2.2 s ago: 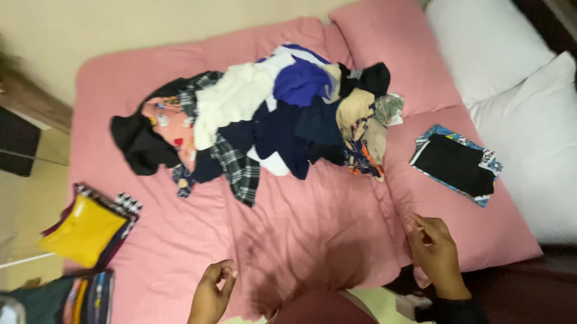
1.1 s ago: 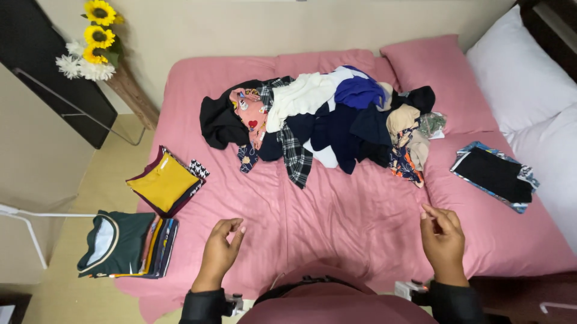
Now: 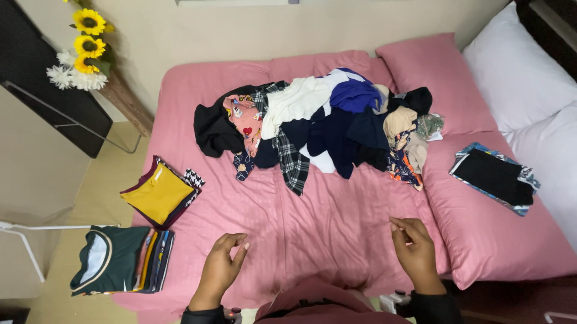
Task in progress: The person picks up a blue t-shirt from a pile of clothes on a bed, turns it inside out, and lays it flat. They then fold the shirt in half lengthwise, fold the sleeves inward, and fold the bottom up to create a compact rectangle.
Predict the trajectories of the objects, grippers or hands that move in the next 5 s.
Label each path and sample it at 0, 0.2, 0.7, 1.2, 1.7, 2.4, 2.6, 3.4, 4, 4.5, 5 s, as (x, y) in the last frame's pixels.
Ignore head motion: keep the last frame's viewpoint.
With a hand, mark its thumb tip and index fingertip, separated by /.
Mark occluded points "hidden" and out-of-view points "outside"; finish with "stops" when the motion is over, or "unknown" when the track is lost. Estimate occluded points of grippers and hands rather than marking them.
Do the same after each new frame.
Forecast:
royal blue shirt: (353, 96) (353, 96) (353, 96) (353, 96) (353, 96) (366, 124) (358, 140) (312, 178) (280, 239) (283, 230) (285, 228)
left hand: (247, 245)/(243, 236) (252, 244)/(250, 234) (293, 237)/(290, 229) (342, 206)/(337, 197) (338, 217)/(330, 205) (356, 161)/(347, 139) (363, 173)/(351, 142) (292, 213)/(288, 206) (275, 227)/(269, 214) (265, 227)/(256, 207) (239, 213)/(233, 201)
right hand: (392, 228)/(391, 218) (400, 233)/(399, 224) (414, 239)/(410, 229) (404, 155)/(405, 145) (368, 128)/(374, 111) (392, 176)/(389, 153) (390, 198)/(381, 175) (330, 231)/(328, 212) (289, 255)/(288, 233) (296, 239)/(295, 229) (312, 229)/(314, 224)

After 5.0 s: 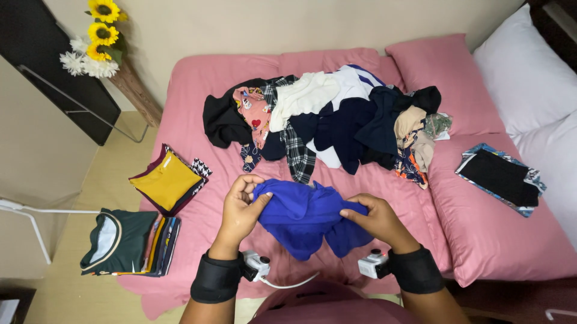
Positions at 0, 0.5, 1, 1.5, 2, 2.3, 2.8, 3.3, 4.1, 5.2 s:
royal blue shirt: (307, 214) (308, 222) (312, 228) (319, 220) (385, 150) (373, 156) (364, 211) (366, 199) (376, 176) (380, 194)
left hand: (268, 194)/(262, 181) (269, 199)/(265, 190) (308, 220)/(302, 197) (310, 203)/(301, 180) (347, 221)/(339, 191) (374, 201)/(363, 177) (366, 177)/(372, 173) (348, 176)/(348, 177) (365, 175)/(369, 171) (359, 178)/(375, 178)
right hand: (342, 213)/(343, 209) (347, 214)/(348, 209) (331, 231)/(330, 194) (341, 211)/(338, 211) (403, 158)/(395, 164) (403, 166)/(395, 172) (399, 216)/(389, 189) (422, 185)/(420, 184) (389, 232)/(371, 210) (448, 180)/(466, 146)

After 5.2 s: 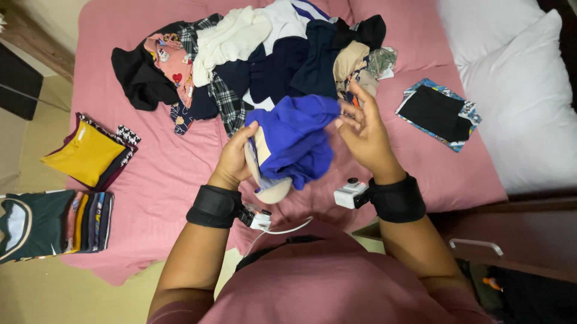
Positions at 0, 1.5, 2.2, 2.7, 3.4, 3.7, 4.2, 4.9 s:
royal blue shirt: (290, 140) (321, 128) (304, 141) (298, 152) (295, 165) (306, 167) (298, 153) (308, 155)
left hand: (255, 124)/(272, 123) (291, 146)/(294, 149) (262, 136)/(265, 123) (257, 128)/(279, 125) (272, 156)/(274, 131) (272, 156)/(278, 142) (256, 139)/(270, 129) (269, 145)/(263, 128)
right hand: (339, 122)/(356, 85) (342, 108)/(335, 87) (358, 110)/(346, 94) (333, 125)/(336, 101) (319, 154)/(309, 149) (322, 148)/(311, 142) (332, 141)/(322, 146) (346, 128)/(342, 144)

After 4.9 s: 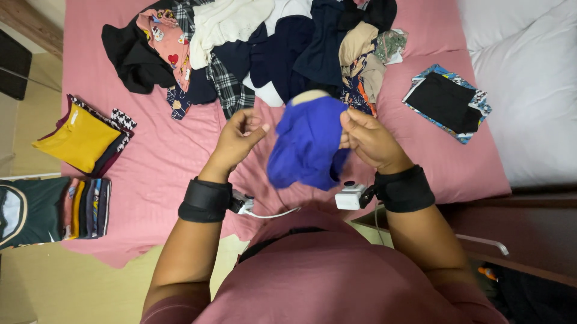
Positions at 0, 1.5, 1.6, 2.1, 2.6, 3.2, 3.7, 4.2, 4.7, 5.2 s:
royal blue shirt: (308, 142) (288, 147) (287, 142) (291, 134) (297, 155) (285, 136) (295, 106) (308, 118) (305, 126) (291, 129)
left hand: (267, 131)/(261, 114) (247, 103)/(250, 106) (247, 100)/(244, 96) (237, 98)/(217, 80) (298, 139)/(291, 100) (274, 98)/(269, 90) (225, 74)/(218, 70) (215, 83)/(216, 86) (214, 69)/(209, 72) (259, 175)/(254, 168)
right hand: (347, 114)/(343, 130) (325, 135)/(327, 106) (324, 132)/(321, 123) (336, 118)/(332, 112) (309, 133)/(304, 127) (321, 181)/(330, 168) (400, 85)/(403, 75) (411, 97)/(411, 88) (405, 88)/(402, 83) (324, 168)/(325, 160)

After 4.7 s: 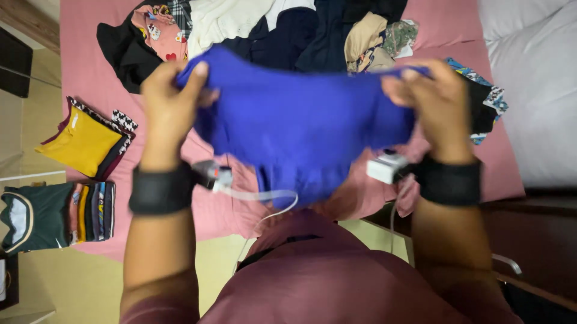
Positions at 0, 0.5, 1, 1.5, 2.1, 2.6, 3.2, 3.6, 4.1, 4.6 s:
royal blue shirt: (302, 121) (296, 121) (299, 130) (299, 143) (297, 153) (295, 152) (298, 151) (298, 146) (300, 119) (289, 128)
left hand: (204, 68)/(200, 72) (265, 169)/(260, 162) (265, 189)/(258, 181) (251, 207)/(250, 209) (280, 170)/(281, 163) (277, 162)/(276, 152) (282, 177)/(282, 174) (314, 210)/(314, 184) (298, 130)/(303, 126) (237, 101)/(233, 94)
right hand: (408, 75)/(405, 70) (331, 160)/(332, 152) (334, 191)/(334, 186) (337, 206)/(343, 207) (317, 171)/(316, 164) (315, 157)/(316, 148) (327, 170)/(332, 165) (318, 187)/(316, 188) (313, 153)/(309, 147) (346, 103)/(345, 93)

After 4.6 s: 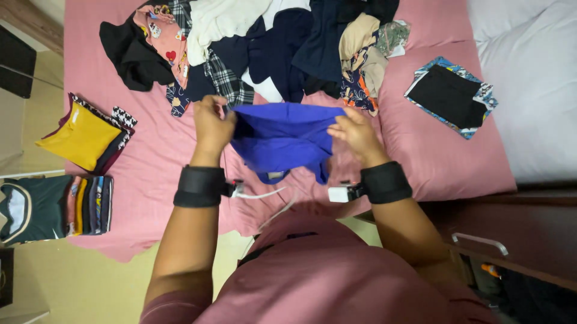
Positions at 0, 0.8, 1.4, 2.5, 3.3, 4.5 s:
royal blue shirt: (284, 140) (283, 134) (293, 119) (292, 140) (285, 148) (293, 144)
left hand: (235, 112)/(231, 105) (286, 120)/(292, 119) (247, 92)/(226, 71) (265, 116)/(274, 111) (259, 125)/(265, 119) (280, 130)/(283, 134)
right hand: (340, 117)/(339, 108) (290, 158)/(289, 127) (333, 104)/(321, 98) (307, 141)/(318, 118) (307, 133)/(302, 135) (304, 161)/(302, 135)

